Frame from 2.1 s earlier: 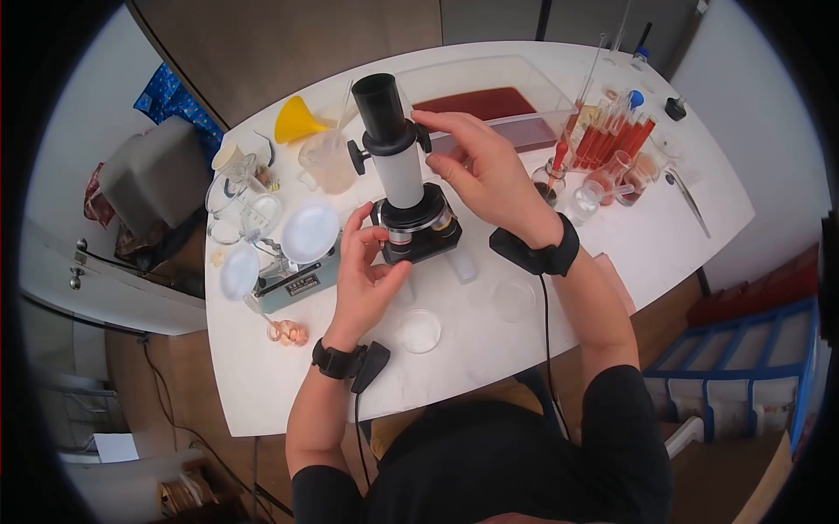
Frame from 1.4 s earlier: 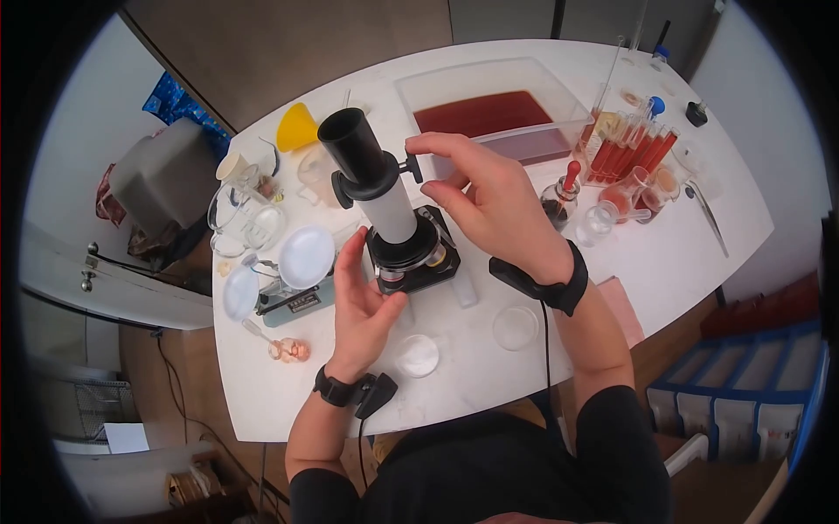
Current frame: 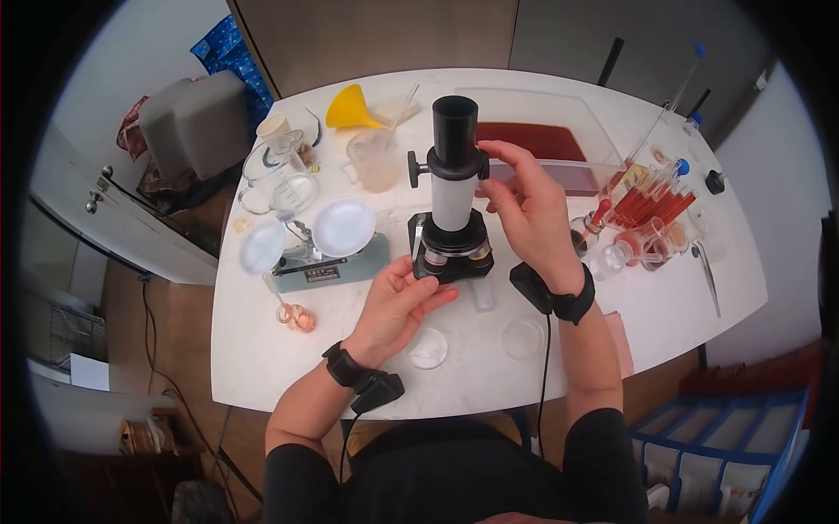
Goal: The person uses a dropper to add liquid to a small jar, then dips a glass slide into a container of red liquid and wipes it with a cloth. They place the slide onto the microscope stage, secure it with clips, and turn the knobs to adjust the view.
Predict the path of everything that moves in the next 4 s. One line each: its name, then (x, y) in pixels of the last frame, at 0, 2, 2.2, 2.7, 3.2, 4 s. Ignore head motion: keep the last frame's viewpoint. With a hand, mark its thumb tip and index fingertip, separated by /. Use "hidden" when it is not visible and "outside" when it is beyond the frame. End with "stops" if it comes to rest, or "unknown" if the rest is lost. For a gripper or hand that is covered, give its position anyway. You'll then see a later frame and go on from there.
right hand: (483, 188)/(484, 151) (482, 168)/(473, 152) (480, 166)/(471, 154) (481, 172)/(475, 153) (478, 171)/(473, 157) (481, 186)/(477, 144)

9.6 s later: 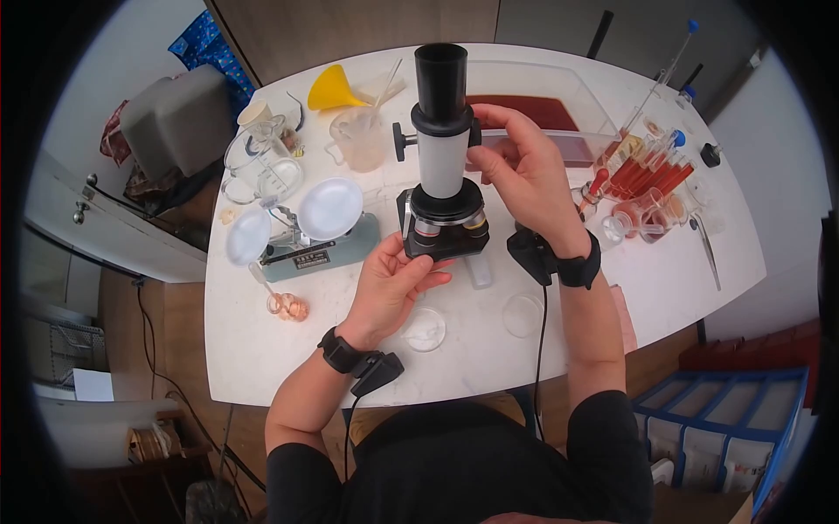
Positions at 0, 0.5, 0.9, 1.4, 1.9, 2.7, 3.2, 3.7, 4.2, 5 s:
right hand: (472, 153)/(468, 116) (471, 132)/(467, 123) (471, 125)/(464, 131) (467, 154)/(467, 117) (472, 152)/(467, 121) (476, 155)/(471, 128) (474, 142)/(472, 111) (474, 154)/(470, 116) (477, 156)/(473, 122) (471, 152)/(471, 116)

